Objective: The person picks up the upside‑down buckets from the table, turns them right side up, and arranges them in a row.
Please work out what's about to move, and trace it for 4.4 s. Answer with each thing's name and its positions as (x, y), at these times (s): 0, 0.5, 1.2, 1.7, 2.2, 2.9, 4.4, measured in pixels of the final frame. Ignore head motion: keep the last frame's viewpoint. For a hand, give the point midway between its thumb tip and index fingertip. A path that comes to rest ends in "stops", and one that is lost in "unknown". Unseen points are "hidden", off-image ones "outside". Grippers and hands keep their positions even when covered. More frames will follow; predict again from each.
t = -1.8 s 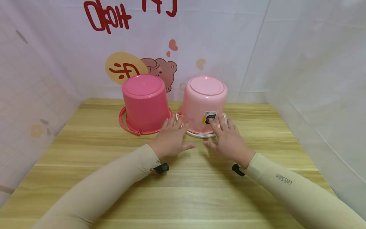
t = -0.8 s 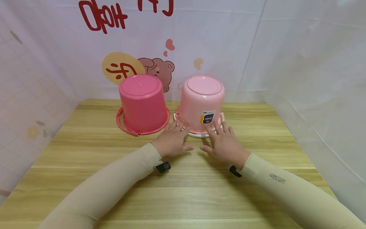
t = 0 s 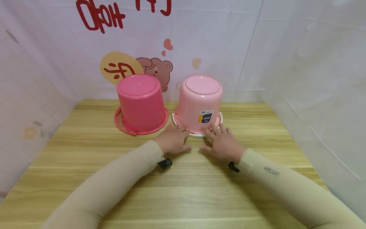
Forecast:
light pink bucket with white handle: (199, 106) (199, 106) (197, 107) (199, 105) (199, 104) (199, 101) (199, 99)
left hand: (192, 140) (191, 138) (190, 139) (188, 132) (189, 131) (187, 124) (188, 104)
right hand: (202, 138) (202, 140) (202, 141) (202, 140) (204, 132) (205, 126) (206, 110)

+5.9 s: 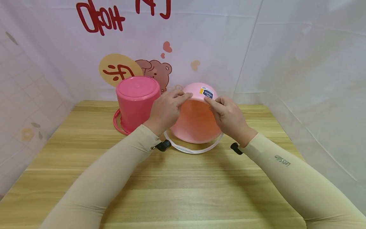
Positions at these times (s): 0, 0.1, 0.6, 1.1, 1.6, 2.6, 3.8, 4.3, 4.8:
left hand: (187, 97) (186, 97) (188, 97) (183, 97) (181, 95) (179, 93) (176, 90) (175, 96) (177, 107)
right hand: (208, 104) (207, 104) (210, 104) (214, 98) (216, 98) (221, 95) (225, 97) (225, 95) (226, 94)

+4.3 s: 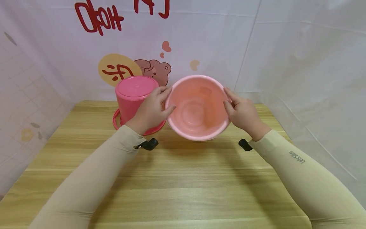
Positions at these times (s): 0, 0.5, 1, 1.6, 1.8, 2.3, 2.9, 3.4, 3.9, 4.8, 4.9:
light pink bucket with white handle: (197, 109) (198, 108) (198, 107) (198, 106) (197, 106) (196, 105) (195, 105) (195, 104) (195, 104) stops
left hand: (174, 96) (176, 106) (177, 104) (177, 102) (177, 101) (178, 99) (178, 97) (180, 96) (181, 96) (181, 92) (182, 92)
right hand: (224, 94) (225, 93) (220, 101) (216, 103) (217, 102) (215, 102) (217, 98) (216, 97) (213, 97) (215, 93) (215, 93)

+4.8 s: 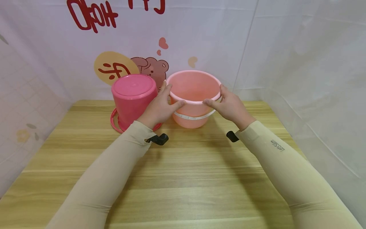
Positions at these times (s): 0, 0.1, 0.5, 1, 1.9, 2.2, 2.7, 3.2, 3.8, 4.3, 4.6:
left hand: (178, 91) (179, 91) (179, 90) (179, 89) (179, 88) (176, 107) (135, 137) (126, 139) stops
right hand: (213, 91) (213, 91) (213, 90) (213, 89) (216, 87) (199, 97) (163, 128) (154, 133) (151, 139) stops

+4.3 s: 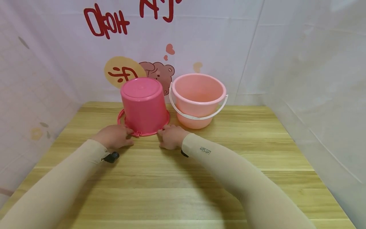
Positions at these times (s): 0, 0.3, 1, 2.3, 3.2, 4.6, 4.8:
dark pink bucket: (145, 107) (143, 108) (145, 108) (145, 103) (143, 98) stops
left hand: (133, 139) (133, 141) (132, 140) (131, 132) (128, 124) (125, 109) (127, 105)
right hand: (158, 138) (157, 138) (158, 137) (161, 129) (159, 120) (159, 113) (159, 112)

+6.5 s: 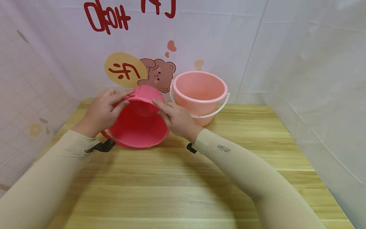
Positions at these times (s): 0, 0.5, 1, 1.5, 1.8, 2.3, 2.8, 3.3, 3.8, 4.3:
left hand: (130, 97) (130, 97) (128, 98) (124, 97) (122, 95) (120, 93) (120, 95) (117, 95) stops
right hand: (154, 107) (155, 106) (156, 103) (158, 99) (159, 97) (163, 99) (165, 95) stops

